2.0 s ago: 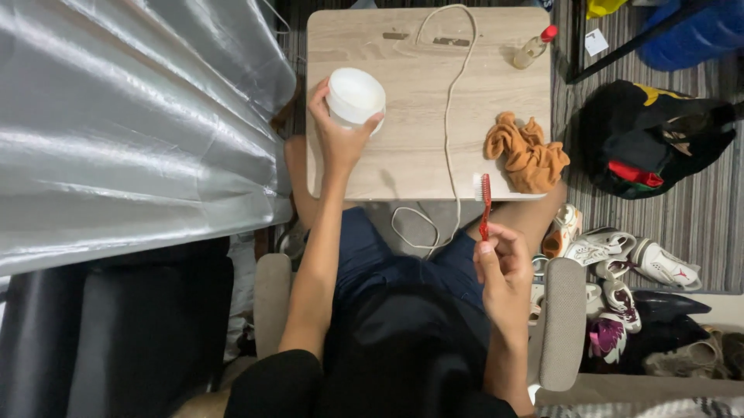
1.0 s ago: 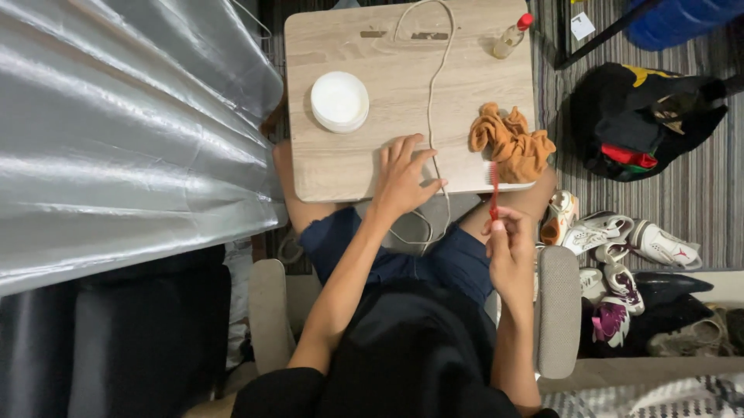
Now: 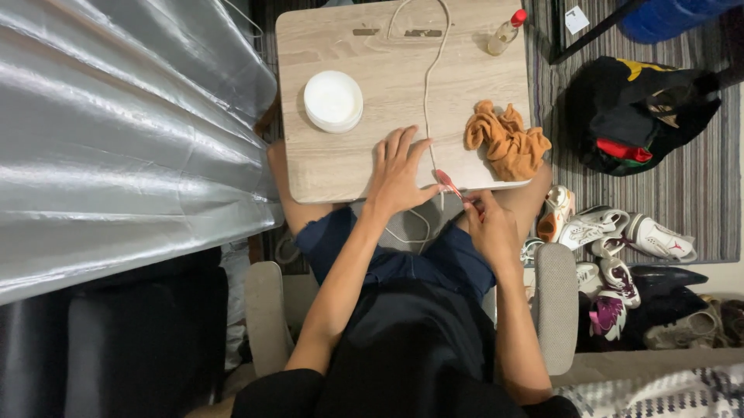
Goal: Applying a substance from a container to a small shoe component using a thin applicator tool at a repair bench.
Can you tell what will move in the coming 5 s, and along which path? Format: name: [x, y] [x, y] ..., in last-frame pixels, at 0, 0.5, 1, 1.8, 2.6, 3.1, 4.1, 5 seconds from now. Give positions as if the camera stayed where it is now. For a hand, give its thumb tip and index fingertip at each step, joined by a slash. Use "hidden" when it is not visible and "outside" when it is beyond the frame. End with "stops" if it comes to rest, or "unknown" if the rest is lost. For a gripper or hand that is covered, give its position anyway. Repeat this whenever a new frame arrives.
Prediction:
red toothbrush: [455, 189] [451, 177] [455, 193] [455, 193] [454, 191] [451, 176] [452, 182] [451, 175]
right hand: [467, 206]/[468, 201] [462, 191]/[464, 189] [464, 208]/[468, 207] [465, 208]/[468, 206] [465, 206]/[468, 204] [462, 191]/[464, 189] [466, 195]/[470, 190] [469, 185]/[471, 178]

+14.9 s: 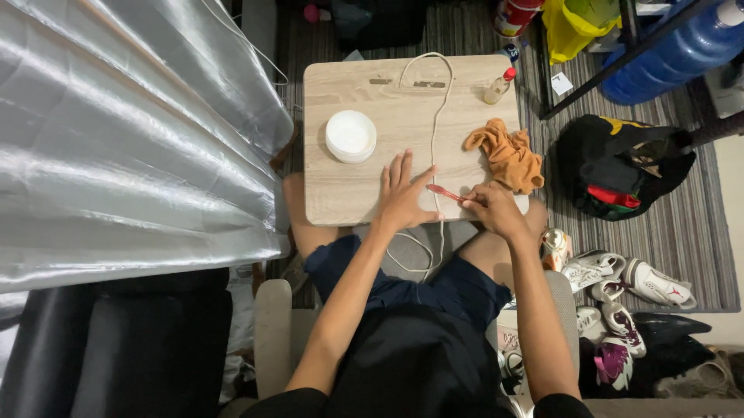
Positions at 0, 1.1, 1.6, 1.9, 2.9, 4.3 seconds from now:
red toothbrush: [449, 194] [450, 193] [453, 205] [452, 196] [456, 209] [453, 209]
right hand: [464, 206]/[466, 200] [464, 204]/[468, 199] [466, 216]/[469, 211] [465, 205]/[470, 203] [468, 218]/[475, 214] [468, 220]/[472, 214]

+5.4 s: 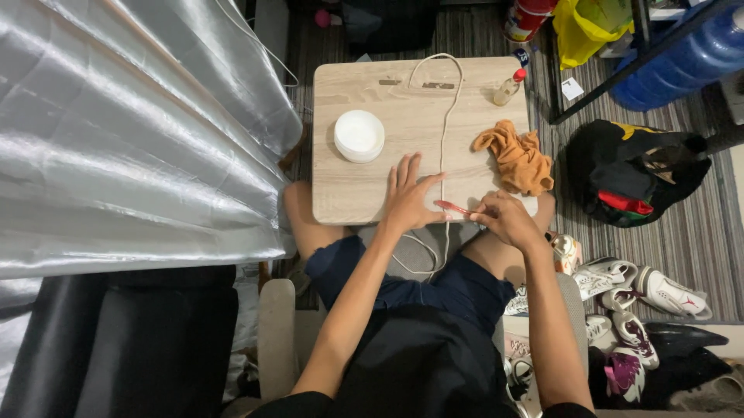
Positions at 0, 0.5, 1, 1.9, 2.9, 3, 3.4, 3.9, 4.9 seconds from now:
red toothbrush: [457, 209] [456, 200] [457, 191] [459, 209] [459, 197] [458, 205] [460, 203] [463, 192] [463, 205]
right hand: [471, 218]/[476, 213] [468, 211]/[474, 207] [470, 204]/[476, 200] [473, 218]/[477, 212] [472, 208]/[476, 205] [474, 214]/[478, 211] [477, 214]/[480, 209] [478, 203]/[482, 200] [481, 212]/[483, 207]

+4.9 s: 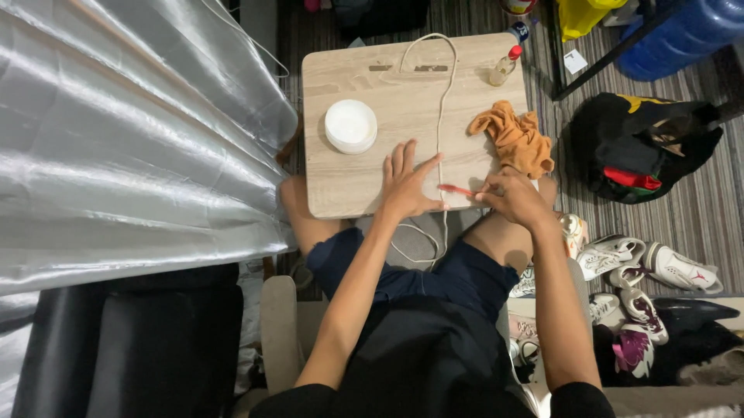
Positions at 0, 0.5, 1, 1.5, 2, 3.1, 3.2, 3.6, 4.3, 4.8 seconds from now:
red toothbrush: [462, 192] [459, 195] [459, 195] [454, 185] [457, 173] [458, 178] [458, 173] [459, 192] [463, 178] [463, 188]
right hand: [481, 198]/[483, 193] [479, 201]/[482, 198] [476, 205]/[478, 199] [470, 194]/[473, 188] [471, 179]/[473, 178] [476, 184]/[479, 181] [475, 181]/[479, 179] [476, 197]/[479, 194] [478, 186]/[481, 183] [479, 192]/[482, 188]

